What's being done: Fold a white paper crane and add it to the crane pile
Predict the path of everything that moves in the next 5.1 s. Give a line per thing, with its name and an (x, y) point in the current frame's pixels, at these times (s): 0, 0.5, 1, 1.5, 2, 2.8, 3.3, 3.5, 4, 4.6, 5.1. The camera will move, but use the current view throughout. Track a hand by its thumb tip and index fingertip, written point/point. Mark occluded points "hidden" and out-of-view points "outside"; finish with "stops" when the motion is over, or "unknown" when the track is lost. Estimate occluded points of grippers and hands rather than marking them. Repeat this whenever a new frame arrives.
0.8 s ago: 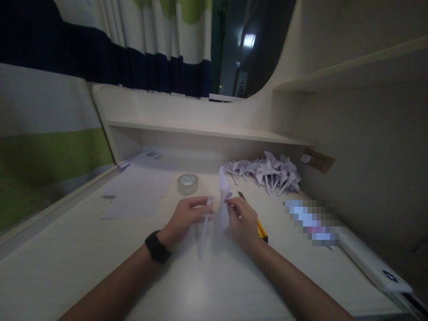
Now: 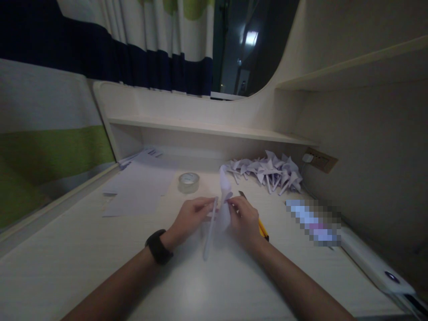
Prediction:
white paper pinwheel head: (225, 198) (224, 199) (224, 200) (224, 201) (223, 203) (221, 212) stops
rolled white paper stick: (210, 230) (209, 234) (202, 229) (202, 233) (205, 235) (204, 251) (205, 253) (208, 260) (206, 264) (208, 254) (213, 255)
left hand: (217, 206)/(220, 202) (216, 208)/(220, 204) (216, 203)/(218, 204) (213, 202)/(213, 209) (212, 204)/(213, 212) (214, 206)/(211, 216) (215, 208)/(212, 217) (214, 207)/(211, 216) (216, 208)/(213, 217) (218, 214)/(215, 222) (217, 210)/(216, 219)
right hand: (231, 206)/(226, 205) (230, 206)/(225, 206) (231, 207)/(226, 208) (231, 208)/(225, 210) (229, 210)/(225, 212) (228, 212)/(225, 216) (229, 213)/(226, 218) (230, 214)/(226, 218) (231, 216)/(227, 219) (228, 213)/(227, 219) (228, 213)/(227, 220)

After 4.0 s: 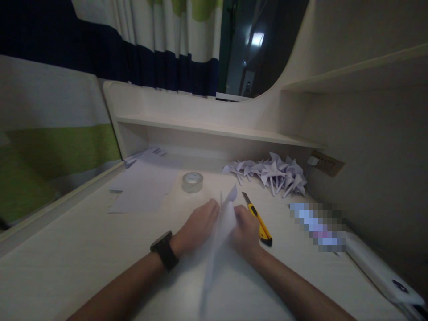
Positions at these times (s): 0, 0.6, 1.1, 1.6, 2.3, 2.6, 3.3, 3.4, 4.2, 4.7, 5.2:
white paper pinwheel head: (226, 216) (226, 217) (226, 214) (226, 213) (239, 195) (234, 194) (227, 189) (228, 186) (228, 181) (220, 181) (218, 179)
rolled white paper stick: (209, 263) (211, 254) (216, 254) (214, 248) (224, 213) (219, 214) (217, 213) (218, 215) (219, 211) (215, 214) (214, 205)
left hand: (219, 208)/(216, 217) (221, 214)/(218, 222) (221, 210)/(220, 219) (221, 210)/(218, 219) (225, 215)/(225, 223) (222, 219)/(225, 221) (222, 216)/(221, 218) (223, 215)/(223, 218) (223, 216)/(226, 211) (222, 215)/(221, 216) (222, 214)/(224, 212)
right hand: (234, 216)/(230, 219) (232, 213)/(231, 220) (232, 213)/(231, 220) (231, 215)/(230, 222) (242, 199)/(241, 201) (241, 198)/(240, 198) (231, 200)/(227, 201) (228, 204)/(222, 200) (224, 211)/(222, 202) (239, 198)/(240, 183) (222, 217)/(213, 203)

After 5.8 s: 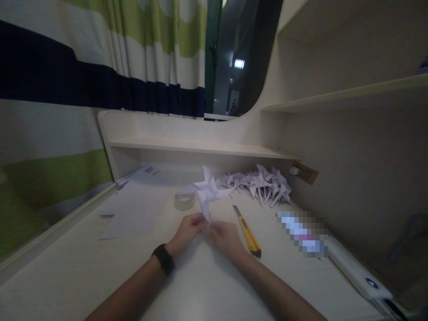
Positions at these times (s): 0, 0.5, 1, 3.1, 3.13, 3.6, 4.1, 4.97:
white paper pinwheel head: (207, 190) (221, 180) (239, 181) hidden hidden hidden hidden hidden
rolled white paper stick: (207, 218) (223, 199) hidden hidden hidden hidden hidden hidden
white paper sheet: (130, 220) (130, 220) (130, 220) (130, 220) (130, 220) (130, 220) (130, 220) (137, 215)
left hand: (210, 223)/(209, 226) (207, 218)/(206, 213) (205, 222)/(207, 222) unknown
right hand: (210, 228)/(207, 233) (223, 207)/(223, 209) (242, 198)/(241, 198) (242, 200)/(242, 202) (242, 200)/(242, 202) (242, 200)/(242, 202) (241, 199)/(242, 201) (244, 195)/(243, 198)

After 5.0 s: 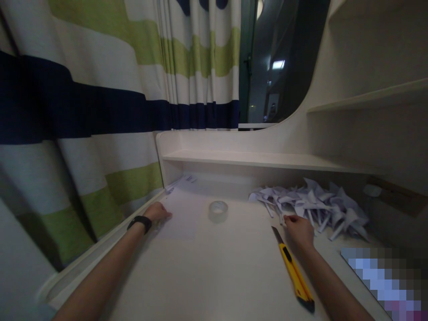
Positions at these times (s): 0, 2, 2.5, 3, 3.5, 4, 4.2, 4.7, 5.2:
white paper sheet: (178, 220) (243, 261) (243, 263) (245, 256) (248, 245) (244, 265) (254, 260) (257, 270) (236, 249)
right hand: (286, 216)/(286, 219) (254, 245)/(251, 246) (254, 246)/(251, 247) (255, 244)/(254, 242) (264, 235)/(262, 228) (255, 251)/(252, 243) (265, 250)/(261, 245) (276, 256)/(266, 247) (254, 258)/(243, 246)

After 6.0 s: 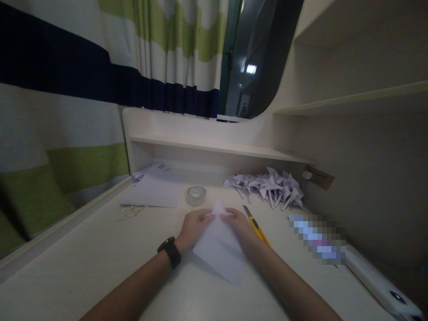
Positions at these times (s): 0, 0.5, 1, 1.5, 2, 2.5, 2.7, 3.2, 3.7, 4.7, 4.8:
white paper sheet: (219, 243) (222, 242) (224, 239) (229, 246) (229, 247) (228, 252) (229, 252) (232, 251) (231, 254) stops
left hand: (214, 215)/(216, 212) (214, 218)/(218, 212) (215, 217)/(218, 209) (220, 221)/(225, 212) (220, 221)/(225, 210) (221, 222)/(226, 213) (221, 224)/(226, 215) (222, 225)/(228, 215) stops
right hand: (221, 215)/(222, 210) (223, 216)/(224, 211) (226, 213)/(224, 207) (232, 207)/(229, 209) (232, 207)/(229, 210) (232, 207)/(229, 212) (231, 208)/(232, 214) (234, 206)/(235, 211) stops

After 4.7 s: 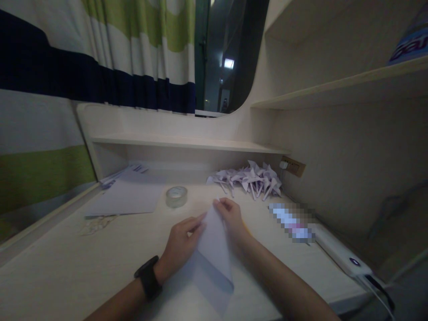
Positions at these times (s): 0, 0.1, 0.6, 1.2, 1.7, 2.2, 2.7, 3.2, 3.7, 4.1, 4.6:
white paper sheet: (214, 252) (214, 252) (211, 248) (207, 199) (211, 209) (213, 212) (215, 213) (216, 214) (213, 214) (205, 230) (210, 252)
left hand: (204, 224)/(209, 214) (204, 224)/(208, 214) (203, 224)/(209, 212) (198, 189)/(203, 180) (201, 196)/(206, 185) (204, 199)/(207, 188) (203, 199)/(207, 188) (202, 199)/(205, 188) (203, 199)/(206, 188) (193, 207)/(195, 199) (199, 220)/(201, 211)
right hand: (215, 202)/(215, 208) (215, 202)/(216, 208) (216, 198)/(218, 203) (212, 165)/(216, 167) (213, 168)/(214, 171) (214, 170)/(215, 173) (212, 166)/(215, 172) (211, 168)/(214, 173) (211, 165)/(213, 171) (202, 197)/(206, 204) (206, 204)/(206, 210)

